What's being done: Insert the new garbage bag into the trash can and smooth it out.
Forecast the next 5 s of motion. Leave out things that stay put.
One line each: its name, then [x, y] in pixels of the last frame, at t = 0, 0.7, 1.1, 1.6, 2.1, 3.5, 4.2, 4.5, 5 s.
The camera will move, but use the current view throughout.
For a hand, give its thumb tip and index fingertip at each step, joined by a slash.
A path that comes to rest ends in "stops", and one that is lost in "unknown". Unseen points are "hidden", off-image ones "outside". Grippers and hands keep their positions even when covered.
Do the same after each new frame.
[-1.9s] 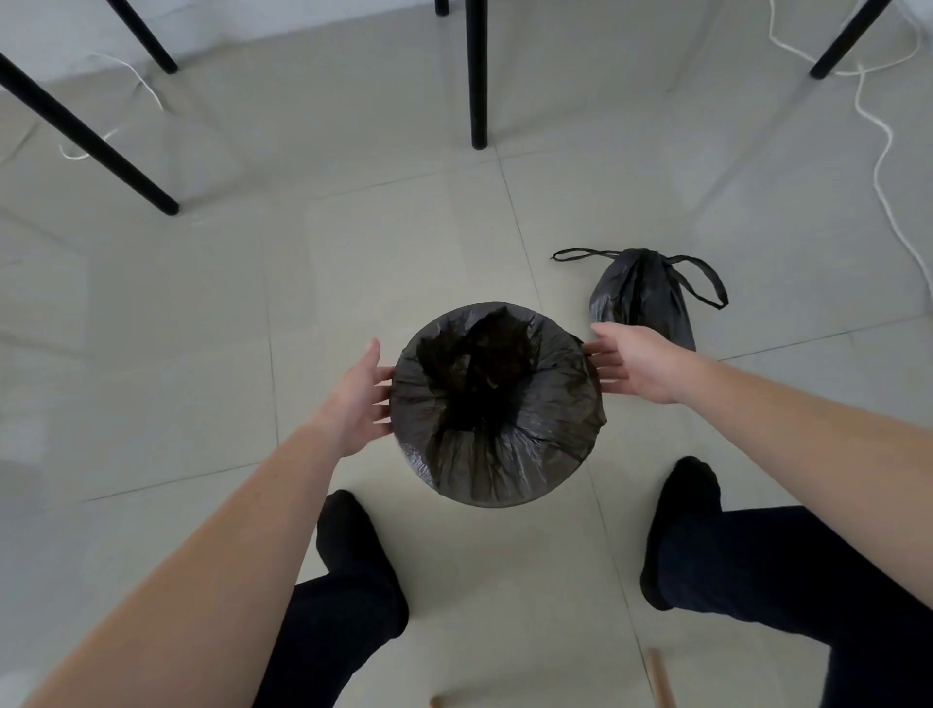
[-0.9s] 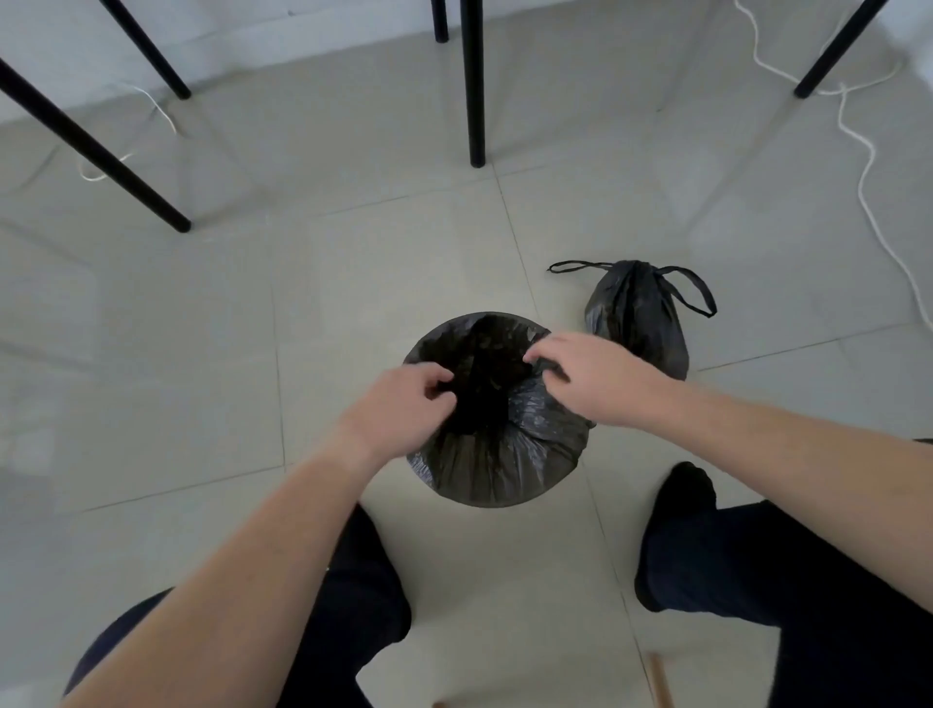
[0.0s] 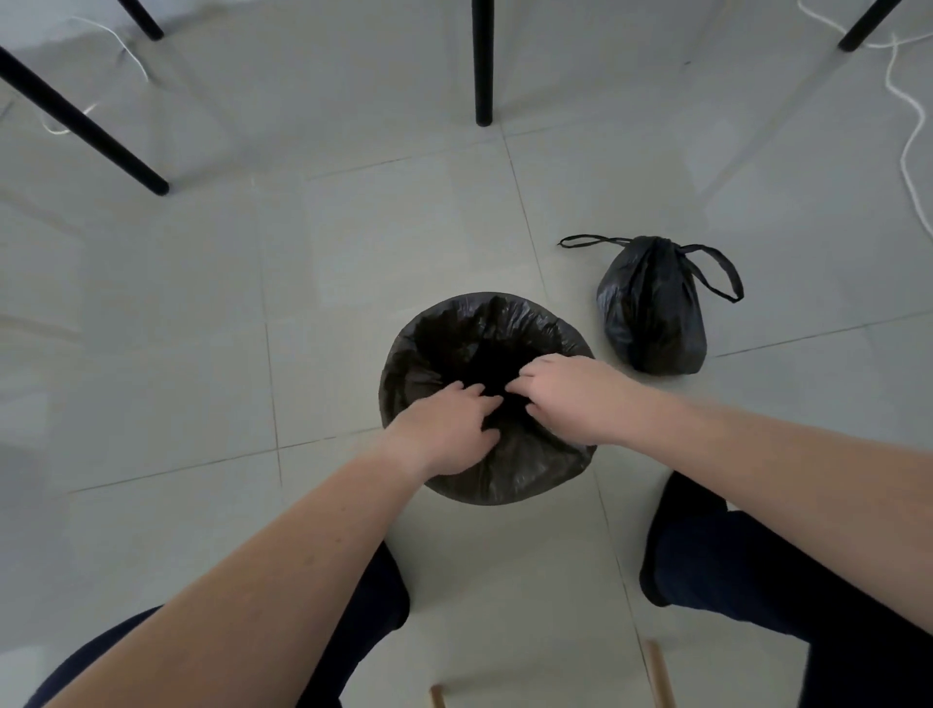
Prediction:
round trash can: [488, 399] [490, 415] [491, 414] [488, 410] [486, 408] [492, 423] [487, 421] [498, 418] [498, 417]
black garbage bag liner: [488, 391] [489, 414] [491, 412] [485, 410] [486, 406] [492, 423] [487, 421] [498, 418] [498, 417]
left hand: [499, 424]/[501, 387] [459, 453]/[459, 425] [464, 435]/[462, 405] [460, 430]/[454, 397] [484, 451]/[485, 435] [451, 475]/[448, 435] [446, 451]/[445, 408] [445, 450]/[432, 399] [438, 450]/[437, 427]
right hand: [530, 399]/[510, 388] [555, 442]/[544, 424] [522, 421]/[515, 399] [514, 411]/[502, 390] [532, 421]/[518, 399] [567, 439]/[549, 405] [541, 450]/[544, 437] [566, 451]/[567, 432] [564, 449]/[568, 445]

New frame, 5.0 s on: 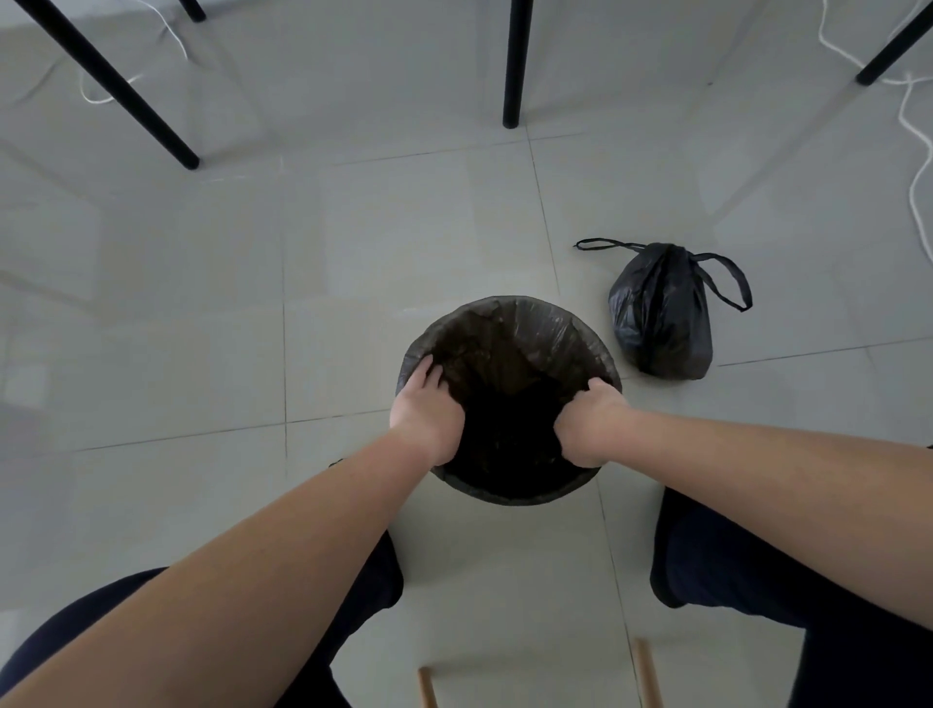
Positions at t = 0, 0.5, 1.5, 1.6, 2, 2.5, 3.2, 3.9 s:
round trash can: [509, 400] [511, 399] [517, 374] [519, 372] [514, 372] [526, 375] [506, 430] [505, 425]
black garbage bag liner: [509, 400] [511, 399] [517, 374] [519, 372] [514, 372] [526, 375] [506, 430] [505, 425]
left hand: [450, 427]/[449, 406] [446, 435]/[446, 405] [470, 391]/[462, 369] [480, 408]/[473, 385] [458, 420]/[455, 402] [454, 340]/[440, 329] [413, 333]/[438, 391] [382, 354]/[412, 392]
right hand: [571, 435]/[575, 433] [570, 416]/[565, 382] [559, 427]/[567, 410] [547, 410]/[547, 396] [567, 380]/[562, 358] [628, 330]/[616, 339] [577, 314]/[548, 363] [628, 346]/[594, 380]

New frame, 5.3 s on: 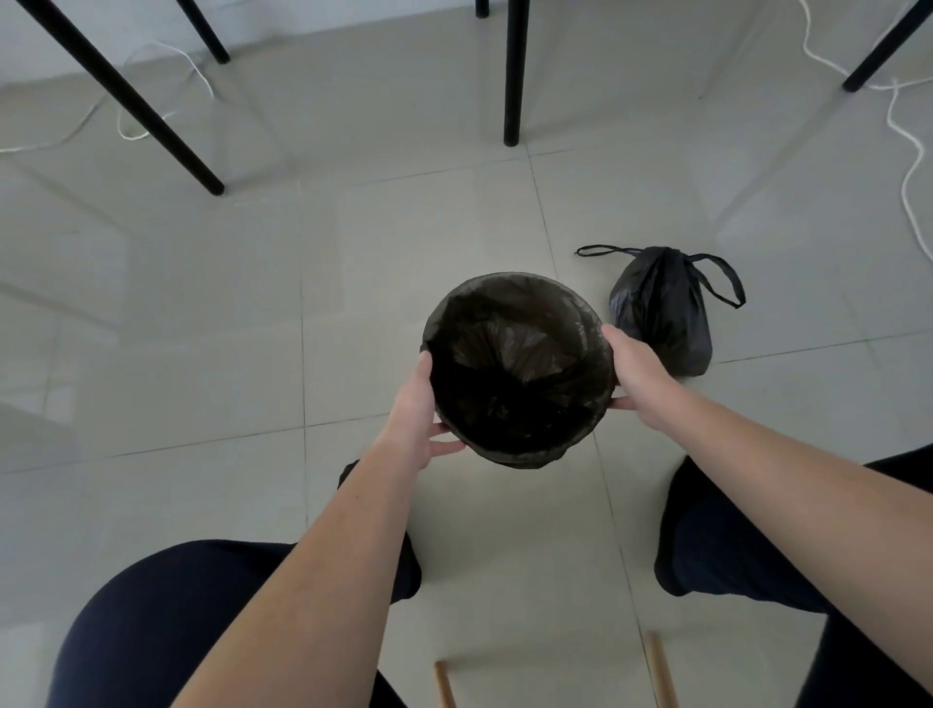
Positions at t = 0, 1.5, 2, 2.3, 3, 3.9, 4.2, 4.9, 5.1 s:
round trash can: [519, 369] [506, 403] [512, 401] [507, 405] [528, 413] [521, 397] stops
black garbage bag liner: [519, 369] [506, 403] [512, 401] [507, 405] [528, 413] [521, 397] stops
left hand: [435, 353]/[456, 372] [396, 366]/[415, 386] [416, 357]/[438, 375] [424, 371]/[439, 386] [426, 374]/[441, 402] [449, 359]/[455, 379] [429, 377]/[414, 363] [471, 436]/[465, 400] [494, 441]/[486, 411]
right hand: [604, 326]/[582, 346] [607, 312]/[583, 349] [611, 318]/[574, 356] [614, 317]/[578, 348] [626, 326]/[605, 360] [599, 328]/[584, 349] [596, 344]/[607, 335] [571, 432]/[571, 404] [567, 433]/[566, 408]

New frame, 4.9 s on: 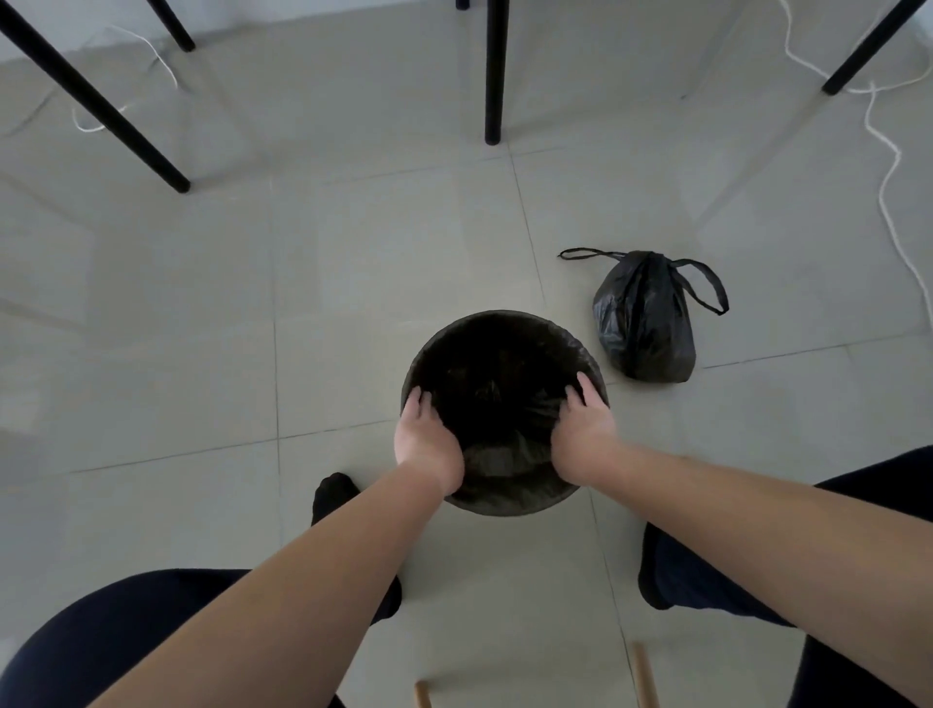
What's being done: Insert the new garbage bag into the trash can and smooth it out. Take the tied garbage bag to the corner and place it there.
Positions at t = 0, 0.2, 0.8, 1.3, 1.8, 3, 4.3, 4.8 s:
round trash can: [504, 413] [505, 411] [504, 412] [493, 383] [497, 357] [478, 372] stops
black garbage bag liner: [504, 413] [505, 411] [504, 412] [493, 383] [497, 357] [478, 372] stops
tied black garbage bag: [644, 317] [644, 317] [644, 317] [644, 317] [644, 317] [644, 317] [656, 328] [674, 293]
left hand: [452, 454]/[445, 414] [476, 459]/[467, 426] [394, 417]/[382, 392] [397, 406]/[401, 393] [402, 379]/[403, 366] [627, 258]/[626, 244] [634, 283]/[637, 275] [668, 265]/[673, 256]
right hand: [555, 447]/[555, 417] [550, 449]/[550, 421] [605, 385]/[617, 368] [588, 367]/[585, 353] [596, 338]/[593, 319] [688, 297]/[696, 277] [663, 289]/[665, 280] [702, 270]/[695, 256]

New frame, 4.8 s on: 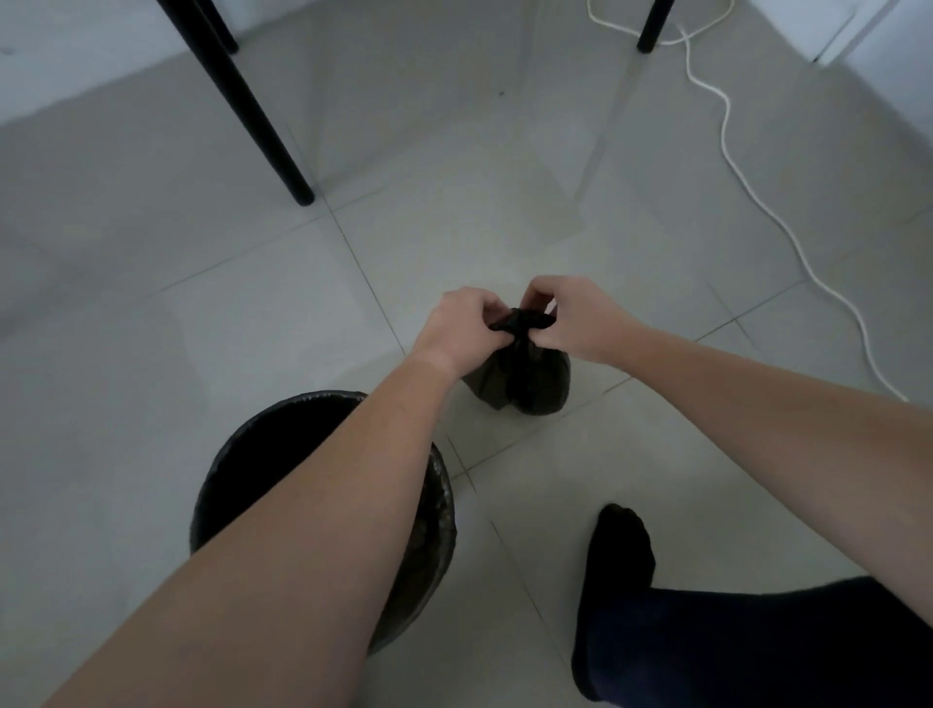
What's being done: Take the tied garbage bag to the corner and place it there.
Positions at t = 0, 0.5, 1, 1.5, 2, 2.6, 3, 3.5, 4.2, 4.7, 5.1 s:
tied black garbage bag: [520, 365] [585, 469] outside hidden outside hidden hidden hidden hidden hidden hidden
left hand: [503, 337]/[507, 322] [559, 370]/[545, 324] outside outside outside/[96, 707] outside unknown
right hand: [540, 333]/[528, 318] [615, 357]/[595, 313] outside outside [181, 696]/[126, 666] outside unknown

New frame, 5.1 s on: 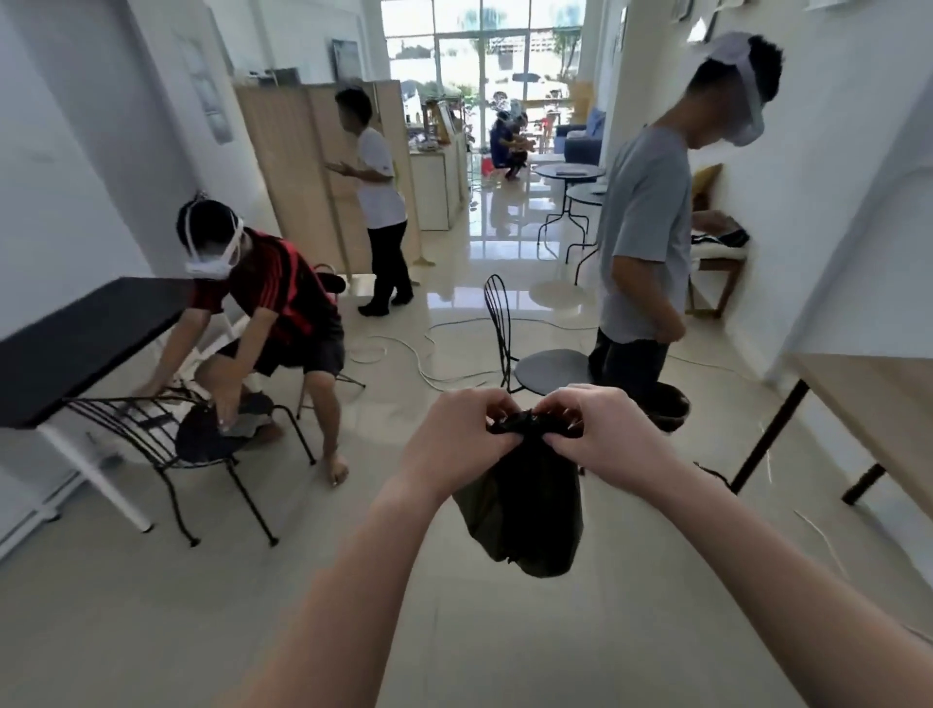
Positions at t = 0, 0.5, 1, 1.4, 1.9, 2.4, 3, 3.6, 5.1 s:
tied black garbage bag: [523, 498] [258, 449] [94, 455] outside outside outside outside outside outside
left hand: [517, 437]/[520, 426] [246, 398]/[247, 388] [63, 421]/[57, 413] outside outside outside outside outside outside
right hand: [549, 441]/[536, 419] [278, 395]/[260, 383] [94, 404]/[72, 397] outside outside outside outside outside outside

